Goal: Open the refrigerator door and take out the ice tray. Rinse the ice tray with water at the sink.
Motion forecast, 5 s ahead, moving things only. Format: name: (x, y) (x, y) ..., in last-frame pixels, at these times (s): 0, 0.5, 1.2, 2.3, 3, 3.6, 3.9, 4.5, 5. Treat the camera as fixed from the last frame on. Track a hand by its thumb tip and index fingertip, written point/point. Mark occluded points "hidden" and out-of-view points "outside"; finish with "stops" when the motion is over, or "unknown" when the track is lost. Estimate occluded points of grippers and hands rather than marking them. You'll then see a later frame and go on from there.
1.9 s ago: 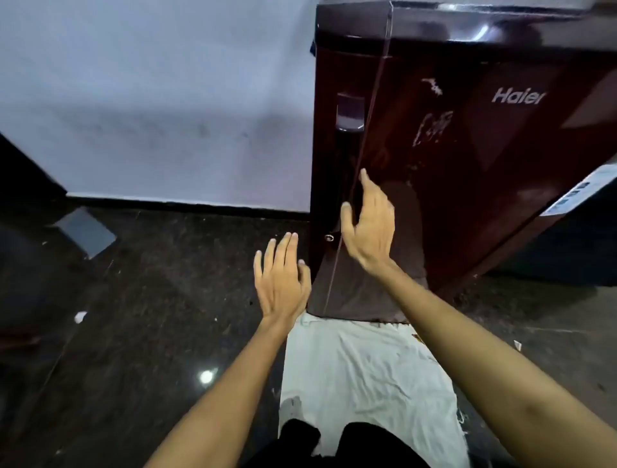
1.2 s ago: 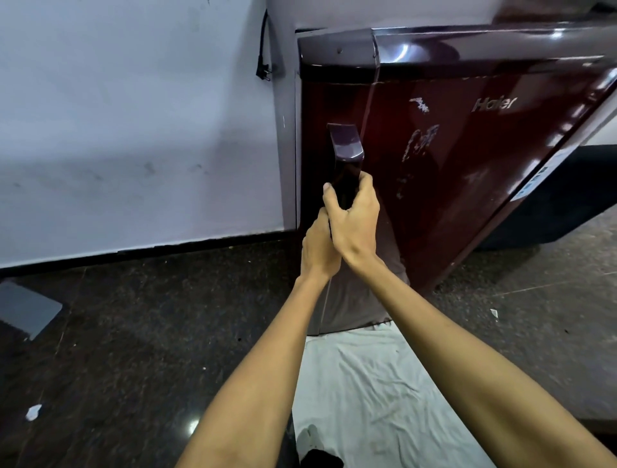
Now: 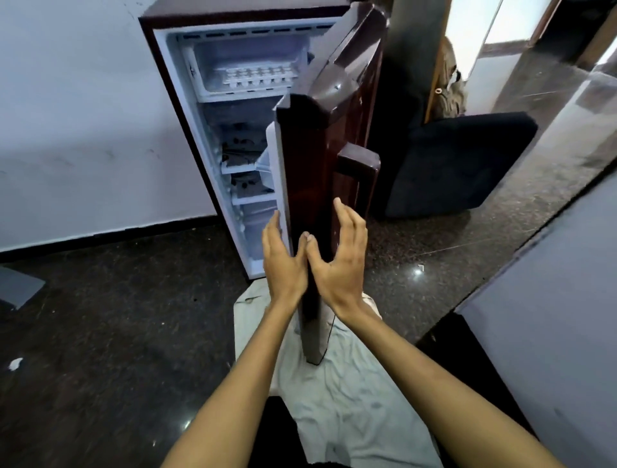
maroon refrigerator door: (323, 183) (393, 200) (408, 203) (326, 145) (326, 145) (326, 145) (326, 145) (326, 145) hidden
white plastic ice tray: (260, 75) (260, 75) (260, 75) (260, 75) (256, 72) (275, 134) (323, 215) outside hidden
left hand: (306, 232)/(281, 212) (400, 244)/(392, 234) (382, 238)/(373, 229) (227, 74)/(216, 68) (241, 70)/(226, 73) (247, 132)/(241, 116) (288, 202)/(294, 174) (462, 466)/(536, 422) unknown
right hand: (313, 234)/(338, 200) (415, 234)/(457, 202) (423, 241)/(448, 210) (286, 71)/(289, 60) (289, 67)/(293, 72) (316, 143)/(316, 130) (358, 251)/(374, 241) outside unknown

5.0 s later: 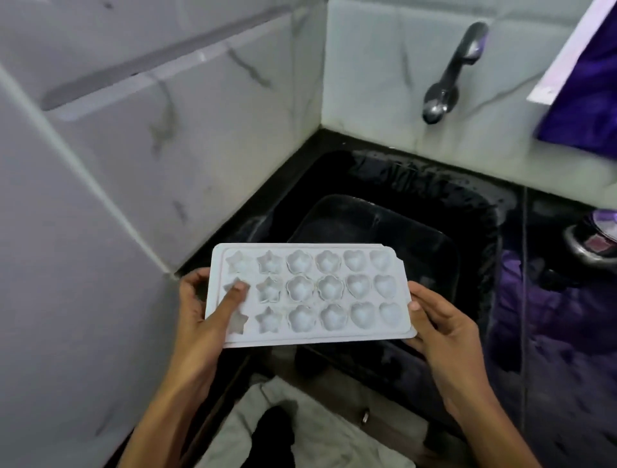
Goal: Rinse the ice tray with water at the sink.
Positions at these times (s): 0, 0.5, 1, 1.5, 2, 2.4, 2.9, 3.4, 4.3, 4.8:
white plastic ice tray: (310, 292) (353, 214) (371, 187) (379, 185) (374, 186) (369, 179) (383, 167) (380, 164) (403, 173) (398, 171)
left hand: (243, 283)/(222, 272) (307, 181)/(304, 175) (334, 155)/(331, 151) (344, 151)/(343, 148) (340, 153)/(340, 150) (338, 148)/(337, 147) (349, 138)/(347, 135) (344, 137)/(342, 136) (366, 143)/(365, 140) (363, 142)/(360, 139)
right hand: (410, 303)/(405, 284) (429, 235)/(428, 223) (457, 125)/(446, 138) (428, 97)/(428, 109) (453, 109)/(446, 146) (433, 156)/(452, 155) (375, 160)/(403, 137) (387, 167)/(413, 146) (400, 167)/(415, 150) (399, 164)/(417, 148)

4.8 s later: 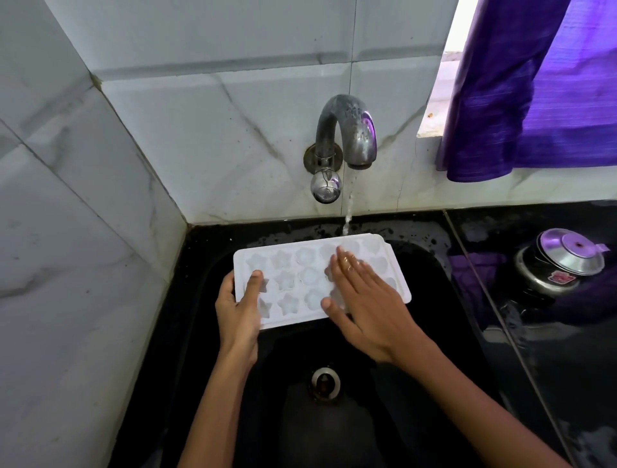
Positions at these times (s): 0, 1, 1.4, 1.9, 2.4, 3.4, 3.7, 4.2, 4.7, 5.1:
white plastic ice tray: (320, 279) (377, 269) (372, 256) (389, 254) (389, 260) (390, 248) (339, 258) (338, 279) (345, 348) (351, 381)
left hand: (257, 268)/(251, 262) (285, 255)/(305, 255) (287, 252)/(304, 248) (302, 239)/(320, 238) (304, 245)/(319, 241) (300, 245)/(314, 234) (255, 256)/(266, 247) (243, 276)/(257, 274) (254, 359)/(277, 337) (275, 385)/(291, 378)
right hand: (324, 299)/(332, 251) (323, 280)/(324, 239) (350, 272)/(352, 234) (348, 275)/(356, 232) (333, 289)/(326, 255) (317, 277)/(312, 243) (351, 277)/(357, 232) (424, 255)/(413, 244) (433, 335)/(434, 336) (428, 375)/(419, 381)

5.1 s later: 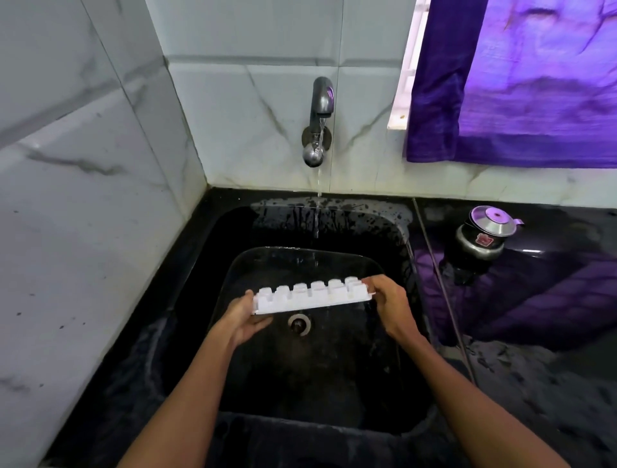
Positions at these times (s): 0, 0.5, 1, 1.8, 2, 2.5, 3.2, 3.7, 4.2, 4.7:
white plastic ice tray: (312, 295) (301, 216) (298, 214) (317, 207) (297, 206) (302, 214) (339, 206) (360, 203) (348, 197) (297, 216)
left hand: (255, 292)/(269, 296) (246, 223)/(247, 208) (240, 213)/(241, 199) (257, 210)/(258, 195) (242, 208)/(243, 193) (243, 218)/(244, 204) (283, 208)/(285, 196) (301, 204)/(304, 191) (294, 192)/(295, 183) (245, 211)/(244, 199)
right hand: (371, 295)/(361, 293) (355, 193)/(354, 187) (320, 210)/(337, 186) (294, 211)/(303, 183) (323, 205)/(335, 181) (317, 214)/(322, 188) (313, 201)/(325, 177) (332, 212)/(334, 199) (296, 200)/(293, 180) (316, 208)/(330, 185)

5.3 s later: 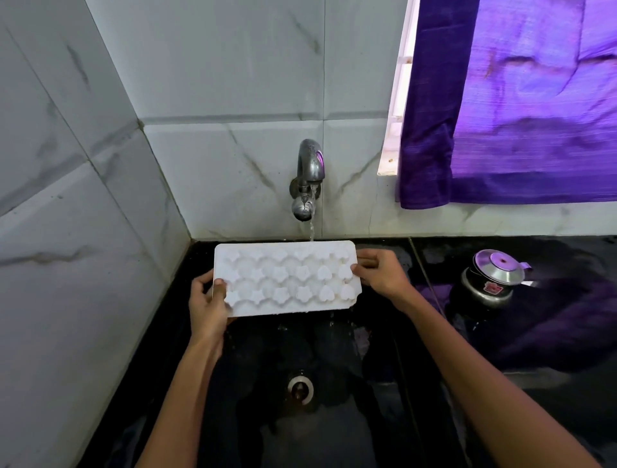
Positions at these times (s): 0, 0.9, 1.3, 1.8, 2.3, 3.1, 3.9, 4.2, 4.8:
white plastic ice tray: (286, 278) (305, 344) (294, 297) (272, 273) (272, 269) (261, 266) (262, 270) (251, 269) (263, 269)
left hand: (220, 278)/(219, 270) (243, 341)/(257, 348) (231, 290)/(238, 292) (210, 271)/(220, 274) (211, 266)/(219, 268) (198, 268)/(209, 268) (201, 275)/(209, 276) (192, 272)/(202, 273) (202, 268)/(209, 270)
right hand: (353, 268)/(347, 256) (374, 342)/(375, 342) (334, 271)/(334, 269) (306, 248)/(319, 245) (303, 251)/(314, 234) (289, 249)/(307, 227) (299, 261)/(314, 252) (290, 265)/(300, 241) (301, 264)/(314, 257)

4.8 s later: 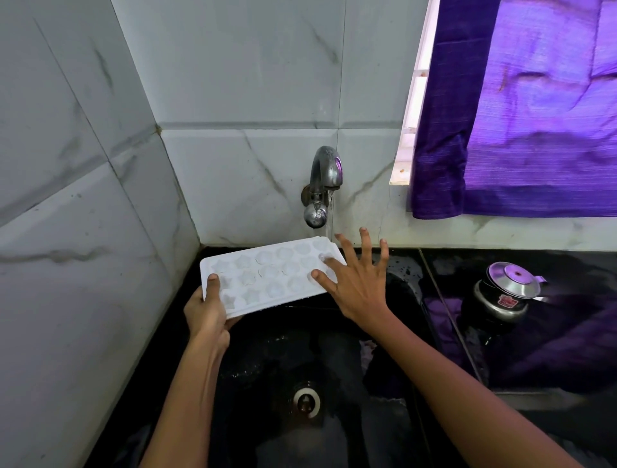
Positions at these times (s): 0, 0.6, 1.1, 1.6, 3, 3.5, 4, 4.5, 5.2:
white plastic ice tray: (275, 275) (264, 271) (270, 279) (287, 285) (288, 287) (288, 285) (285, 278) (286, 282) (280, 268)
left hand: (214, 272)/(220, 274) (205, 275)/(213, 278) (211, 277)/(217, 279) (229, 284)/(234, 285) (234, 283)/(240, 284) (232, 280)/(239, 281) (228, 275)/(235, 278) (230, 280)/(237, 283) (224, 269)/(229, 273)
right hand: (313, 271)/(325, 264) (319, 273)/(324, 266) (322, 285)/(323, 276) (339, 300)/(345, 291) (321, 266)/(322, 268) (317, 265)/(324, 260) (310, 283)/(312, 269) (310, 289)/(321, 273) (310, 272)/(325, 257)

